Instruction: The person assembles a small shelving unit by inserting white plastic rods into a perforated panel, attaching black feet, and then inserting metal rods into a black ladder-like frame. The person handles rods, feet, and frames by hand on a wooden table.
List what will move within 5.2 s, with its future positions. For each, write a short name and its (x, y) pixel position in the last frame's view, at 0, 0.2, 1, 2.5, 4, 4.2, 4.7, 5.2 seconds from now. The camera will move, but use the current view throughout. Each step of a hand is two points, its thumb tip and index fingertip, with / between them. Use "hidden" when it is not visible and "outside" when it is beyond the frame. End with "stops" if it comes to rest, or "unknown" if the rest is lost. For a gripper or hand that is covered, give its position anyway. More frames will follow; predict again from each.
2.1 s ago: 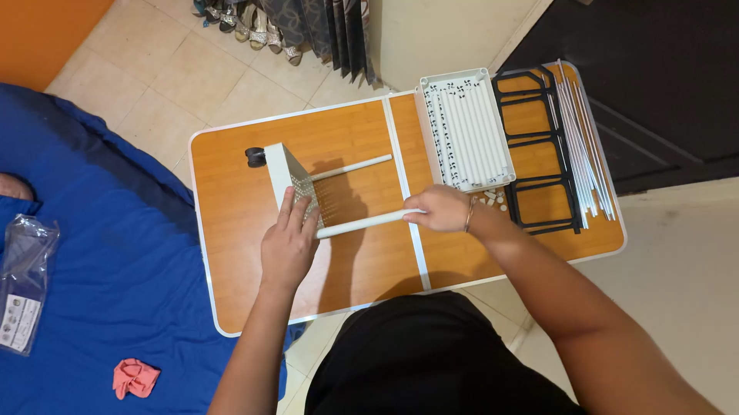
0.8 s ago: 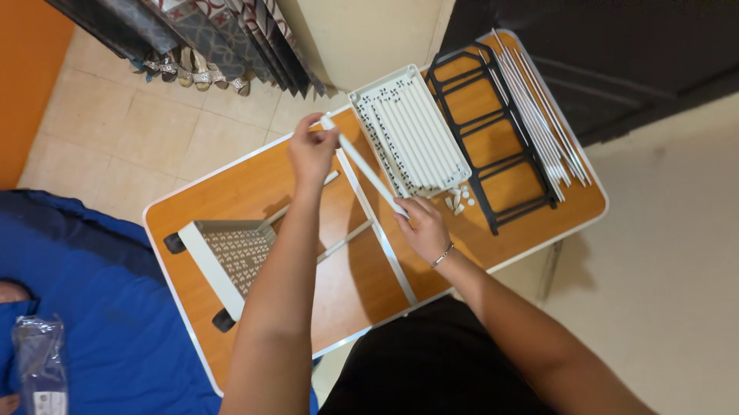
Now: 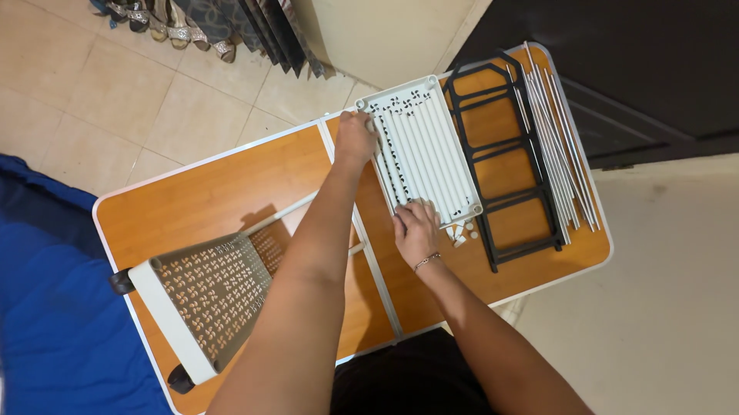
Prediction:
white perforated tray panel: (206, 302) (206, 302) (206, 302) (262, 229) (250, 224) stops
white plastic rod: (356, 248) (356, 248) (316, 265) (334, 263) (333, 271) (332, 272) (332, 272) (338, 269)
black caster wheel: (180, 379) (180, 379) (180, 379) (272, 283) hidden hidden hidden hidden
left hand: (375, 134)/(369, 118) (378, 138)/(370, 120) (296, 338)/(285, 330) (232, 157)/(210, 133) (288, 295)/(285, 284) stops
right hand: (396, 219)/(397, 210) (397, 221)/(396, 215) (354, 258)/(345, 251) (376, 246)/(367, 244) (371, 262)/(375, 255) (369, 263)/(379, 257) (371, 261)/(372, 254) (369, 259)/(371, 252)

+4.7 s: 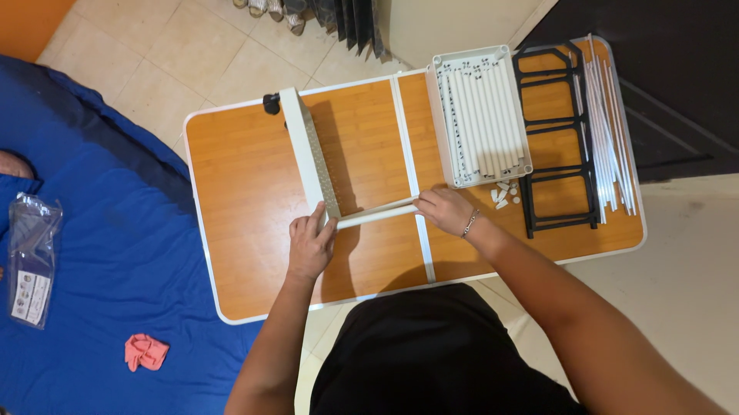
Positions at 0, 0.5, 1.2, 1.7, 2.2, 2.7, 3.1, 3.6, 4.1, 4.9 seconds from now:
white perforated tray panel: (309, 159) (310, 161) (299, 157) (301, 152) (301, 152) (301, 152) (301, 152) (301, 152) (322, 156) (338, 135)
white plastic rod: (379, 216) (381, 219) (392, 199) (396, 179) (441, 122) (452, 121) (449, 124) hidden hidden hidden
white plastic rod: (379, 207) (379, 207) (379, 207) (379, 207) (379, 207) (379, 207) (379, 207) (376, 213) (381, 215) (400, 170)
left hand: (334, 231)/(335, 219) (336, 234)/(337, 222) (330, 226)/(328, 207) (352, 165)/(345, 157) (419, 82)/(414, 75) (439, 87)/(438, 80) (439, 88)/(428, 66) (359, 194)/(337, 163) (336, 229)/(324, 204) (339, 85)/(325, 74)
right hand: (415, 213)/(417, 206) (412, 213)/(412, 210) (432, 204)/(431, 200) (441, 196)/(429, 183) (459, 156)/(463, 150) (456, 156)/(461, 155) (451, 156)/(457, 152) (407, 217)/(395, 201) (419, 212)/(407, 204) (443, 169)/(441, 163)

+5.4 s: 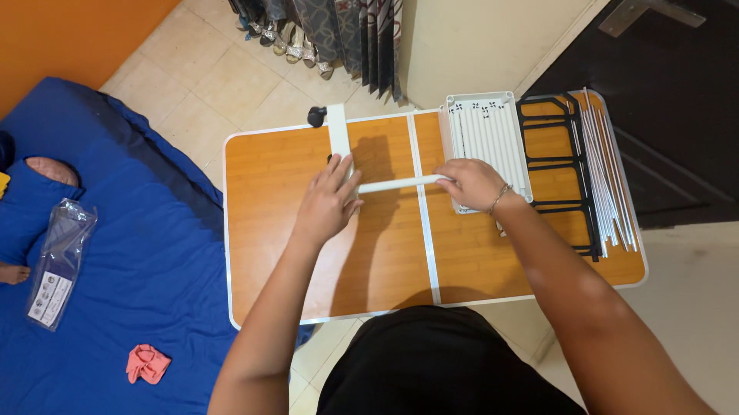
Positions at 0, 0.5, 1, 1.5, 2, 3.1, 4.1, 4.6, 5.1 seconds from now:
white perforated tray panel: (342, 156) (340, 159) (339, 157) (350, 168) (342, 173) (315, 191) (388, 184) (389, 207) (396, 222)
white plastic rod: (402, 183) (400, 185) (399, 183) (409, 173) (464, 144) hidden hidden hidden hidden
black caster wheel: (316, 116) (309, 122) (309, 120) (329, 121) (309, 130) (280, 149) (360, 154) (367, 173) (346, 209)
black caster wheel: hidden hidden hidden hidden hidden hidden (373, 228) (396, 251) (413, 266)
left hand: (361, 203)/(360, 173) (358, 195)/(358, 188) (363, 193)/(362, 182) (365, 199)/(362, 170) (358, 196)/(350, 172) (316, 201)/(295, 180) (391, 229)/(377, 190) (387, 270)/(380, 228) (360, 207)/(353, 200)
right hand: (439, 183)/(438, 177) (435, 185)/(435, 178) (435, 182)/(440, 177) (453, 177)/(455, 173) (462, 184)/(467, 178) (444, 234)/(444, 225) (390, 207)/(392, 189) (399, 216)/(397, 213) (381, 222)/(382, 205)

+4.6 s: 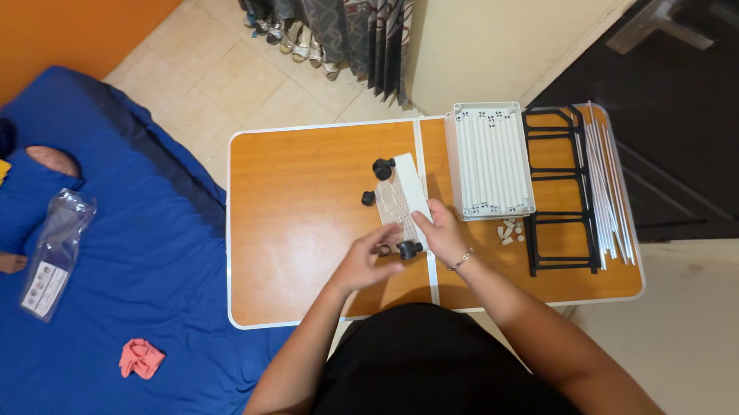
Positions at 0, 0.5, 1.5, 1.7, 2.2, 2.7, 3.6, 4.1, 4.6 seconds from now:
white perforated tray panel: (402, 204) (409, 221) (404, 252) (403, 252) (403, 253) (406, 255) stops
black caster wheel: (382, 168) (359, 205) (375, 207) (372, 207) (368, 206) (375, 213) (390, 199) (391, 201) (398, 190)
black caster wheel: (408, 249) (427, 266) (394, 299) (389, 299) (390, 302) (397, 304) (402, 305) stops
left hand: (400, 268)/(395, 225) (376, 202)/(370, 195) (391, 203)/(391, 208) (388, 203)/(390, 206) (384, 202)/(388, 207) (388, 211)/(383, 207) (395, 202)/(386, 192) (387, 204)/(384, 195) (395, 225)/(381, 202)
right hand: (414, 214)/(412, 211) (398, 219)/(399, 202) (396, 198)/(392, 215) (394, 200)/(392, 218) (394, 203)/(389, 216) (396, 203)/(390, 218) (403, 212)/(405, 185) (404, 206)/(404, 198) (408, 198)/(409, 189)

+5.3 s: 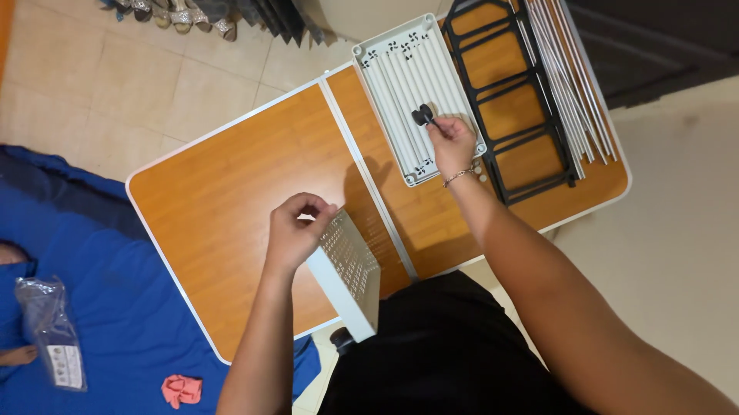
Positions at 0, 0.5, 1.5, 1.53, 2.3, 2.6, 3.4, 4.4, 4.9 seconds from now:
white perforated tray panel: (344, 272) (362, 254) (354, 203) (354, 203) (333, 189) (334, 192) (330, 193) (318, 196) (320, 196)
black caster wheel: (342, 340) (343, 318) (356, 257) (357, 256) (355, 230) (358, 228) (352, 232) (336, 201) (342, 201)
left hand: (333, 208)/(326, 213) (328, 216)/(331, 214) (345, 134)/(330, 143) (347, 132)/(331, 143) (344, 264)/(332, 238) (347, 251)/(340, 240) (350, 245)/(345, 237) (328, 226)/(308, 212) (335, 229)/(314, 215)
right hand: (429, 126)/(434, 120) (432, 129)/(437, 123) (409, 126)/(417, 123) (407, 132)/(414, 126) (362, 223)/(358, 219) (356, 221)/(356, 220) (354, 225)/(353, 221) (345, 230)/(343, 206) (351, 221)/(350, 212)

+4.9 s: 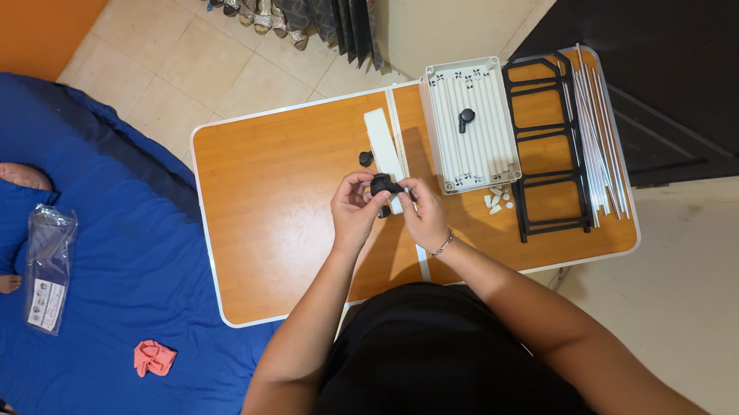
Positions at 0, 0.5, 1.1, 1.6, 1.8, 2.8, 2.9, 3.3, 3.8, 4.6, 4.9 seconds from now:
white perforated tray panel: (385, 159) (385, 159) (392, 158) (403, 150) (405, 146) (397, 148) (398, 148) (390, 154) (383, 200) (359, 181) (366, 162)
black caster wheel: (383, 186) (386, 181) (421, 161) (479, 142) (480, 138) (480, 136) (475, 150) stops
left hand: (387, 194)/(372, 177) (399, 204)/(375, 165) (395, 205)/(377, 168) (396, 197)/(404, 172) (399, 193)/(407, 168) (416, 197)/(403, 174) (421, 201)/(404, 173) (416, 197)/(395, 162) (380, 229)/(356, 199) (351, 231)/(333, 206) (353, 206)/(334, 184)
right hand: (400, 194)/(401, 185) (402, 192)/(404, 184) (431, 174)/(432, 167) (483, 155)/(488, 152) (485, 153)/(490, 151) (472, 155)/(482, 145) (454, 177)/(459, 155) (407, 215)/(399, 211) (399, 188)/(389, 186) (389, 172)/(392, 172) (396, 171)/(405, 155)

